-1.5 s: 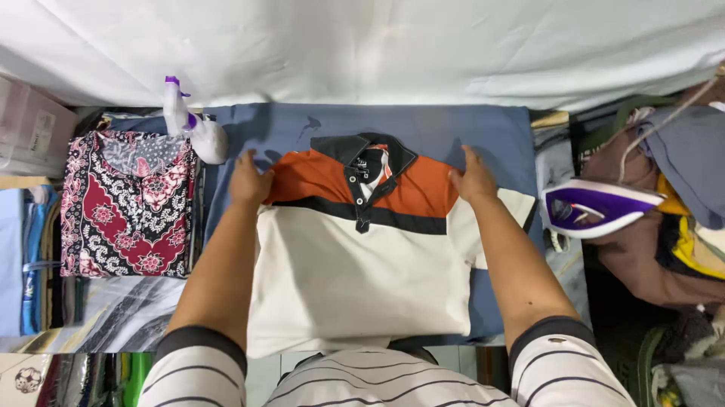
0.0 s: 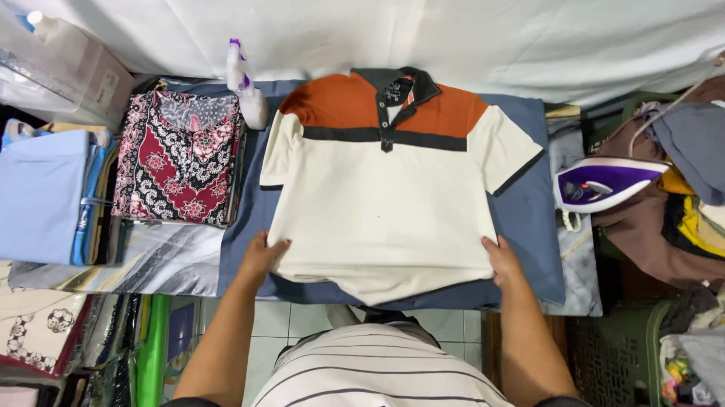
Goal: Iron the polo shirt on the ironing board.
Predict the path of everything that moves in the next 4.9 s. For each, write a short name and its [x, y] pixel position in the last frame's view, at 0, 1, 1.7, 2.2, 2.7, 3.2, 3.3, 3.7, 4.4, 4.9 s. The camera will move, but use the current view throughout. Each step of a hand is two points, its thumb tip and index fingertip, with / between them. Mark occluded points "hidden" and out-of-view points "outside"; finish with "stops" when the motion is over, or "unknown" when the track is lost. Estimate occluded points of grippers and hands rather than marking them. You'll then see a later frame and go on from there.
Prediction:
orange, black and white polo shirt: [385, 181] [387, 220] [383, 218] [380, 217] [377, 218] stops
left hand: [285, 239]/[279, 234] [297, 210]/[289, 213] [358, 184]/[361, 175] [369, 164]/[373, 162] [369, 176]/[374, 171] [373, 179]/[373, 178] [375, 179]/[376, 178] [374, 178]/[375, 176] [371, 178]/[368, 177] [367, 168]/[371, 163]
right hand: [487, 237]/[492, 233] [473, 222]/[477, 231] [434, 184]/[433, 181] [393, 164]/[392, 153] [381, 181]/[387, 179] [383, 182]/[388, 183] [383, 181]/[387, 183] [385, 181]/[383, 182] [382, 178]/[381, 172] [379, 164]/[385, 166]

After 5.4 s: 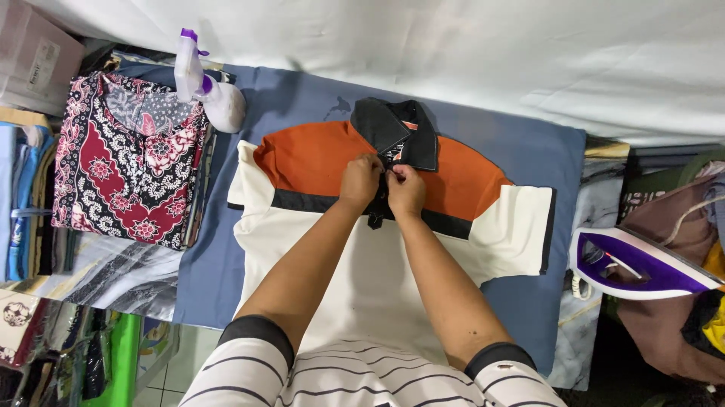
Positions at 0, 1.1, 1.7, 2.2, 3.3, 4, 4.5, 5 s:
orange, black and white polo shirt: [373, 240] [372, 239] [372, 235] [371, 234] [384, 232] [391, 233] stops
purple and white iron: [638, 263] [638, 263] [638, 263] [638, 263] [638, 263] [638, 263] [638, 263] [670, 252]
left hand: [377, 167]/[378, 166] [375, 163]/[375, 161] [244, 174]/[239, 159] [182, 156]/[176, 149] [260, 294]/[248, 274] [411, 278]/[431, 240] [467, 264]/[483, 225] [466, 188]/[493, 169]
right hand: [389, 170]/[395, 168] [387, 171]/[389, 164] [390, 216]/[396, 194] [385, 234]/[389, 214] [467, 301]/[470, 292] [498, 242]/[531, 224] [530, 237]/[545, 225] [628, 252]/[649, 255]

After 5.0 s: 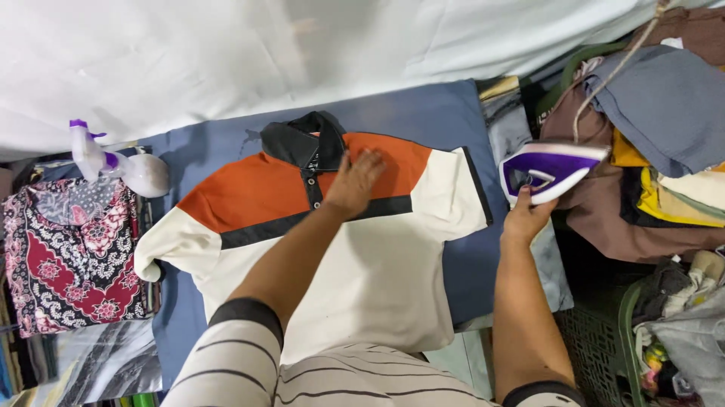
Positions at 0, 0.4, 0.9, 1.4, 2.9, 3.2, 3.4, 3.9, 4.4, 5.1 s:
orange, black and white polo shirt: [322, 246] [323, 249] [326, 251] [319, 254] [319, 254] [319, 254] [317, 250] [294, 251] [259, 257] [245, 233]
purple and white iron: [547, 173] [427, 189] [362, 180] [346, 171] [192, 198] [183, 241] [172, 210] [148, 226] [200, 236] [175, 222]
left hand: [366, 186]/[381, 161] [338, 132]/[310, 122] [314, 122]/[307, 123] [288, 206]/[278, 186] [190, 183]/[183, 180] [187, 195]/[179, 191] [182, 210]/[179, 209] [173, 209]/[174, 208] [197, 193]/[193, 184] [215, 145]/[216, 143]
right hand: [525, 187]/[544, 183] [435, 201]/[453, 186] [365, 182]/[384, 178] [348, 168]/[363, 158] [219, 181]/[242, 173] [216, 219]/[239, 208] [201, 190]/[222, 178] [180, 206]/[199, 190] [236, 220]/[261, 207] [219, 223]/[237, 213]

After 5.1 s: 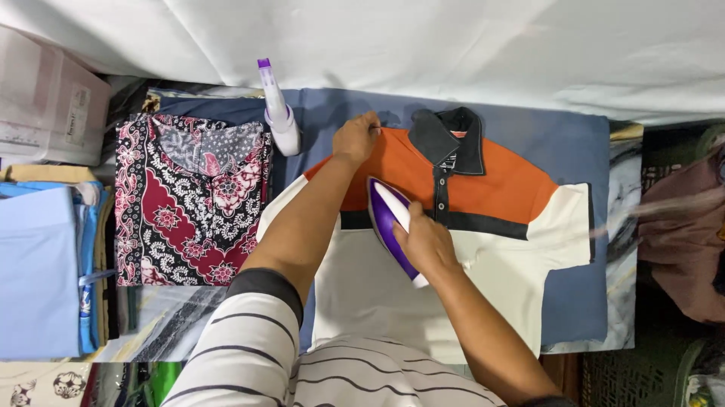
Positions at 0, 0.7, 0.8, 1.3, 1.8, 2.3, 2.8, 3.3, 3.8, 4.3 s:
orange, black and white polo shirt: [436, 246] [431, 250] [433, 254] [430, 271] [428, 278] [441, 268] stops
purple and white iron: [398, 228] [347, 192] [343, 190] [344, 182] [336, 225] [347, 225] [343, 220] [383, 244] [362, 224] [357, 216]
left hand: [376, 129]/[375, 127] [291, 184]/[287, 178] [294, 190]/[283, 184] [253, 212]/[252, 204] [254, 216]/[253, 209] [311, 230]/[295, 210] [309, 224]/[298, 208] [334, 229]/[316, 196] [337, 232]/[311, 192] [335, 228]/[309, 188]
right hand: [397, 225]/[415, 218] [345, 185]/[360, 171] [341, 182]/[357, 166] [342, 165]/[359, 150] [333, 217]/[347, 201] [344, 221]/[356, 201] [343, 215]/[355, 198] [382, 235]/[399, 221] [361, 217]/[377, 202] [355, 205]/[372, 192]

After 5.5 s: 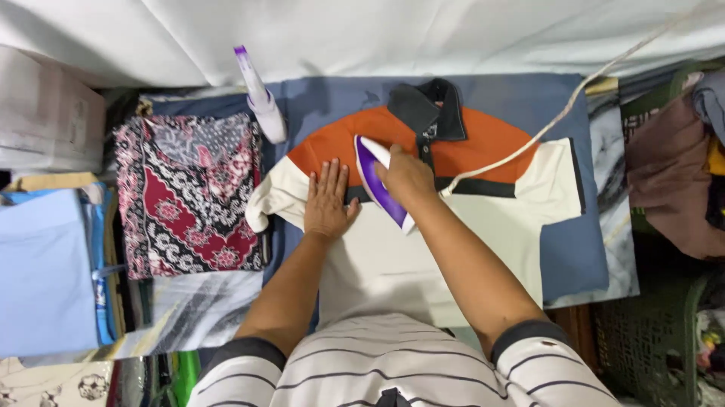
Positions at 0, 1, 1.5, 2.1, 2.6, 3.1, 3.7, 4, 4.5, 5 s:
orange, black and white polo shirt: [428, 215] [435, 247] [428, 242] [427, 237] [428, 244] [437, 242] [434, 235] [436, 218] [446, 216] [448, 215]
purple and white iron: [385, 182] [567, 310] [489, 333] [382, 331] [326, 328] [518, 302] [605, 315] stops
left hand: [357, 201]/[343, 165] [320, 277]/[297, 276] [298, 274]/[290, 281] [304, 281]/[297, 282] [330, 293]/[307, 290] [322, 287]/[297, 277] [341, 305]/[319, 286] [347, 302]/[333, 285] [355, 290]/[352, 271] [352, 299]/[349, 285]
right hand: [378, 164]/[397, 157] [527, 262]/[534, 243] [458, 266]/[463, 245] [376, 268]/[380, 245] [322, 282]/[317, 259] [486, 253]/[488, 231] [535, 278]/[546, 263] [506, 284]/[523, 275] [537, 276]/[542, 256] [513, 278]/[512, 264]

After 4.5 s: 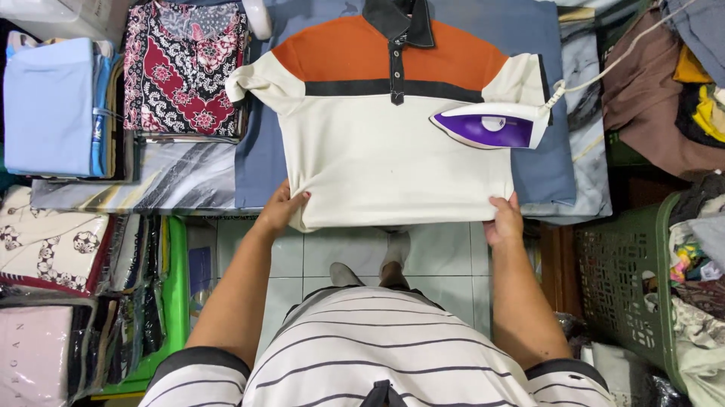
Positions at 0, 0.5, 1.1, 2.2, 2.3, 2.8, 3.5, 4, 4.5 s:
orange, black and white polo shirt: [397, 122] [399, 121] [400, 121] [375, 133] [375, 136] [367, 144] [371, 140] [371, 128] [372, 124]
purple and white iron: [492, 127] [492, 127] [492, 127] [458, 157] [458, 181] [414, 201] [278, 186] [226, 158] [333, 167]
left hand: [308, 194]/[308, 178] [303, 199]/[306, 193] [296, 208]/[290, 214] [260, 156]/[257, 167] [257, 154]/[253, 166] [241, 148]/[240, 153] [263, 150]/[261, 151] [266, 188]/[262, 195] [270, 199]/[262, 198]
right hand: [490, 198]/[498, 180] [471, 205]/[472, 193] [486, 209]/[490, 208] [454, 144]/[469, 136] [458, 169]/[475, 163] [433, 204]/[448, 191] [327, 193]/[342, 180] [268, 171]/[278, 155] [353, 176]/[362, 155]

